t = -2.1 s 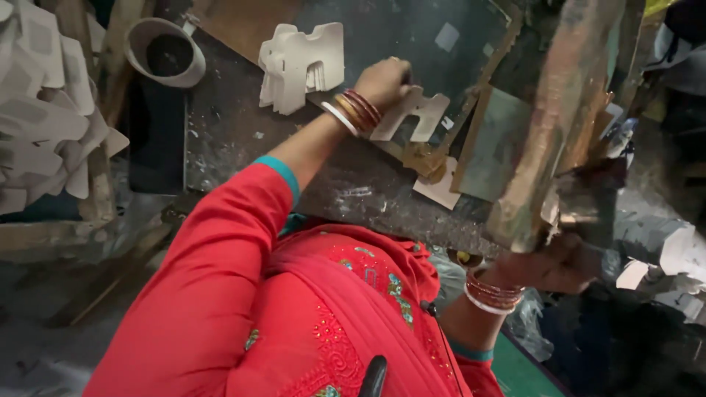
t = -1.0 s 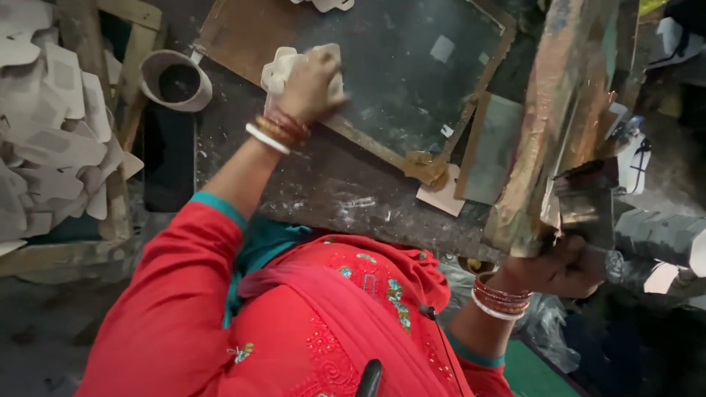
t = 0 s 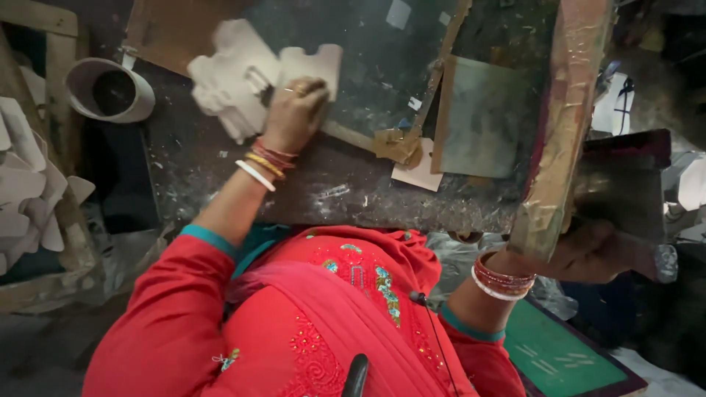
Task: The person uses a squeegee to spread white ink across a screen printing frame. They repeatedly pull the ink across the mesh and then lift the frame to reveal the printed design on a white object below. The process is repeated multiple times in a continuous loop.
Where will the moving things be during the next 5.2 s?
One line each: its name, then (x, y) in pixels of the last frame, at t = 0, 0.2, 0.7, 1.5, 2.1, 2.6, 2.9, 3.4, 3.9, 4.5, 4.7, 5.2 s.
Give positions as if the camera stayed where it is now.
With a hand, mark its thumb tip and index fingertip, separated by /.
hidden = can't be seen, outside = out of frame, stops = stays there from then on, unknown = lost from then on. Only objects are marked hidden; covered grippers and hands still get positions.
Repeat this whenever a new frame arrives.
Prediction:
wooden screen printing frame: (574, 121) (557, 117) (569, 125) (490, 97) (450, 95) (445, 102) (440, 96) (438, 95) (506, 84) (537, 75) (537, 66) (541, 65)
white squeegee: (620, 185) (611, 180) (620, 181) (493, 152) (373, 61) (366, 159) (370, 118) (365, 164) (548, 159) (587, 173) (585, 162) (587, 171)
stack of white cut-out cards: (232, 79) (210, 78) stops
white H-shaped card: (306, 72) (307, 74) (381, 93) (377, 95) (377, 95) (377, 95) (377, 95) (377, 95) (377, 95) (377, 95) (377, 99) hidden
left hand: (327, 104)/(329, 93) (326, 105)/(331, 96) (390, 128)/(398, 123) (375, 168)/(384, 166) (323, 189)/(298, 165) (323, 190)/(296, 167) (327, 184)/(299, 164) (326, 186)/(304, 165) (357, 92)/(355, 87) (322, 29)/(316, 27) (371, 85)/(363, 71) (255, 44)/(230, 31)
right hand: (609, 224)/(635, 196) (600, 218)/(630, 184) (609, 225)/(631, 213) (499, 182)/(510, 170) (385, 82)/(378, 62) (373, 178)/(358, 157) (389, 132)/(377, 114) (371, 177)/(360, 162) (541, 206)/(536, 183) (568, 207)/(583, 195) (569, 200)/(577, 189) (577, 208)/(575, 213)

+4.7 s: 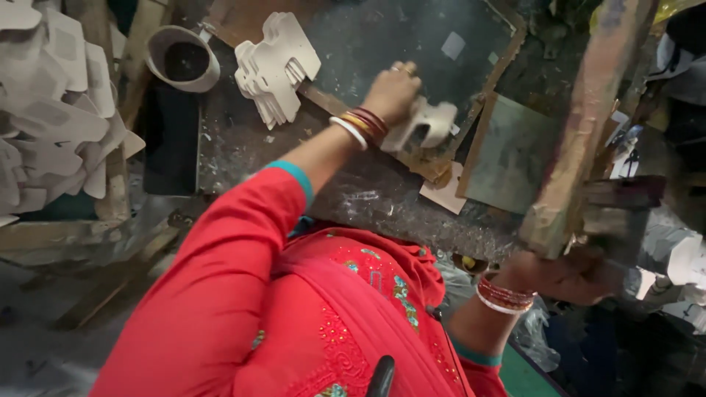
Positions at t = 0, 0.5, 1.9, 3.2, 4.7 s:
wooden screen printing frame: (590, 121) (591, 121) (595, 170) (491, 129) (556, 147)
white squeegee: (620, 218) (617, 227) (635, 235) (407, 156) (588, 221)
white H-shaped card: (284, 53) (282, 44) (422, 115) hidden (427, 116)
left hand: (417, 105)/(412, 91) (325, 45)/(304, 27) (431, 152)/(434, 151) (350, 191)/(330, 164) (408, 127)/(414, 112)
right hand: (599, 251)/(606, 242) (603, 260)/(597, 265) (613, 257)/(640, 253) (409, 176)/(400, 154) (545, 228)/(545, 235)

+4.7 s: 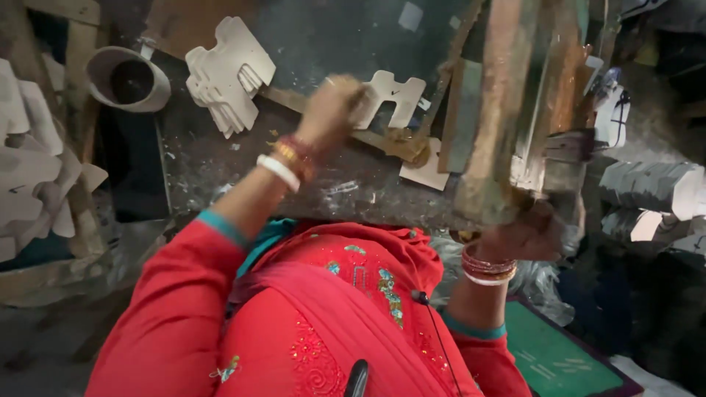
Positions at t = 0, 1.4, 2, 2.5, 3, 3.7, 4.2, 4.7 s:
wooden screen printing frame: (524, 105) (555, 103) (565, 118) (562, 125) (556, 115) (458, 96) (450, 96) (448, 97)
white squeegee: (568, 176) (607, 186) (619, 194) (619, 191) (612, 167) (383, 57) (377, 128) (413, 143)
white H-shaped card: hidden (216, 60) (337, 99) (389, 89) (389, 85) hidden hidden hidden
left hand: (371, 111)/(374, 94) (294, 96)/(294, 76) (358, 130)/(364, 117) (395, 126)/(407, 123) (397, 128)/(403, 127) (339, 182)/(306, 165) stops
right hand: (525, 191)/(527, 199) (574, 222)/(588, 223) (595, 218)/(607, 209) (587, 236)/(589, 226) (593, 204)/(590, 202) (394, 67)/(389, 52) (394, 143)/(376, 130) (430, 149)/(412, 146)

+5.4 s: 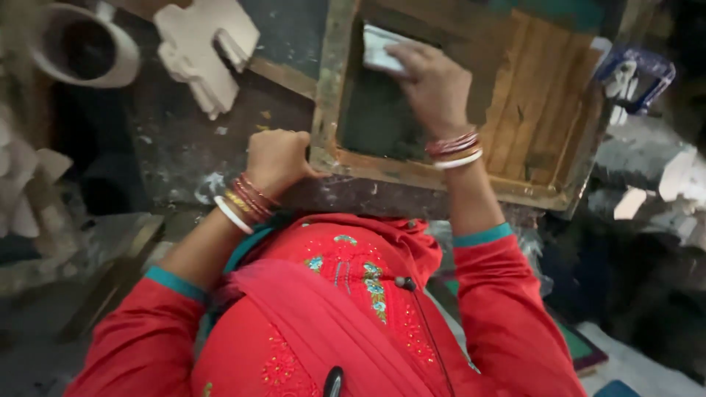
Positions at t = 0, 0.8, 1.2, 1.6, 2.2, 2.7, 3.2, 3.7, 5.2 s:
wooden screen printing frame: (463, 83) (464, 87) (468, 76) (484, 93) (566, 77) (574, 77) (584, 116) (575, 127) (460, 85)
white squeegee: (392, 52) (379, 144) (398, 70) (422, 164) (599, 168) (603, 175) (626, 191) (624, 189) (371, 148)
white H-shaped card: hidden hidden hidden (350, 117) (394, 71) hidden hidden hidden hidden
white H-shaped card: hidden hidden hidden hidden (207, 30) (218, 26) (385, 51) (386, 70) hidden
left hand: (329, 178)/(298, 156) (331, 173)/(300, 153) (342, 170)/(329, 149) (356, 202)/(365, 169) (384, 28)/(371, 16) (260, 43)/(254, 37) (394, 96)/(406, 86) (397, 112)/(407, 110) (322, 176)/(292, 154)
right hand: (399, 73)/(391, 49) (394, 157)/(381, 136) (405, 86)/(392, 71) (424, 177)/(430, 164) (569, 198)/(575, 191) (590, 210)/(596, 187) (612, 246)/(611, 210) (605, 216)/(625, 211) (376, 166)/(358, 142)

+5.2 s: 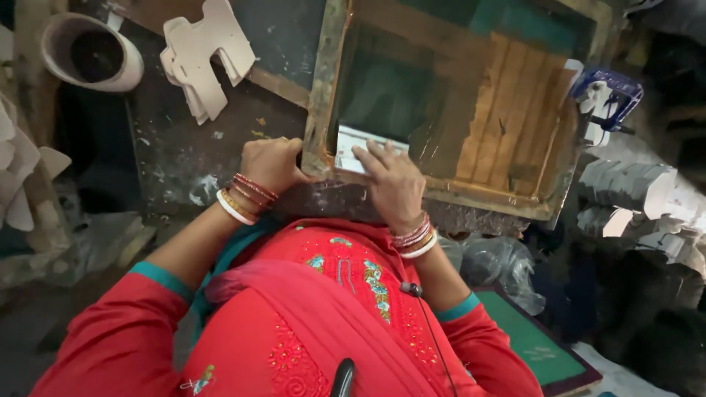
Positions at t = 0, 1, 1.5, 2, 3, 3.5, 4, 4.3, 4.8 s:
wooden screen printing frame: (455, 94) (570, 86) (583, 98) (584, 134) (457, 85) (465, 93) (457, 93) (476, 92) (557, 80)
white squeegee: (370, 151) (615, 189) (618, 205) (638, 209) (398, 112) (394, 78) (375, 152) (440, 162) (613, 174)
white H-shaped card: hidden (200, 34) (209, 25) (387, 62) hidden hidden hidden (355, 95) (384, 72)
left hand: (322, 179)/(293, 158) (346, 5)/outside (251, 52)/(248, 43) (394, 100)/(404, 97) (337, 174)/(301, 153) (326, 178)/(297, 156) (325, 180)/(295, 155) (357, 190)/(353, 164) (375, 36)/(367, 26)
right hand: (374, 170)/(358, 145) (577, 220)/(589, 214) (572, 225)/(593, 236) (552, 212)/(609, 236) (420, 129)/(417, 107) (390, 101)/(382, 75) (375, 171)/(366, 148) (434, 166)/(442, 153) (582, 203)/(580, 208)

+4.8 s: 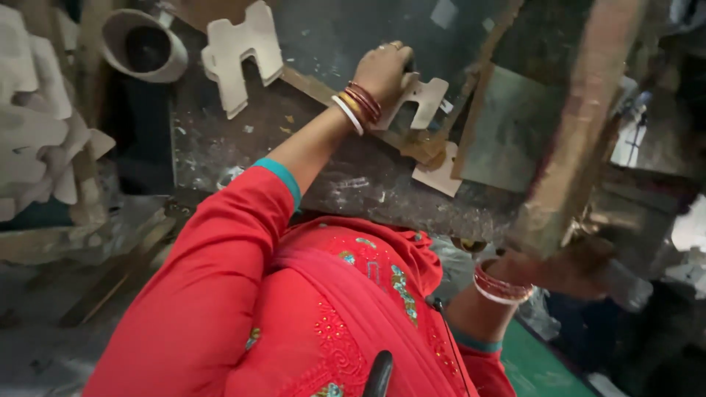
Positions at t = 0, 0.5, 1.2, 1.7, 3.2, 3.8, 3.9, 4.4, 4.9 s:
wooden screen printing frame: (582, 121) (610, 130) (595, 161) (597, 158) (492, 124) (615, 136) (638, 137) (627, 132) (611, 153)
white squeegee: (634, 215) (649, 237) (649, 253) (654, 237) (411, 172) (661, 251) (671, 246) (657, 234) (657, 244)
white H-shaped card: (245, 44) (262, 49) (425, 87) (422, 103) hidden (423, 106) (426, 52) hidden hidden
white H-shaped card: hidden hidden (260, 56) (260, 56) (260, 56) (260, 56) (260, 56) (255, 41) (411, 83)
left hand: (412, 66)/(406, 56) (293, 68)/(285, 56) (427, 125)/(431, 124) (424, 135)/(425, 135) (358, 196)/(337, 173) (419, 73)/(408, 71) (405, 44)/(395, 43) (289, 69)/(281, 68) (417, 124)/(427, 111)
right hand: (602, 241)/(599, 245) (601, 254)/(631, 263) (592, 250)/(617, 266) (594, 235)/(639, 241) (407, 193)/(409, 171) (576, 233)/(617, 258) (595, 256)/(628, 270) (601, 259)/(639, 262) (584, 243)/(632, 267)

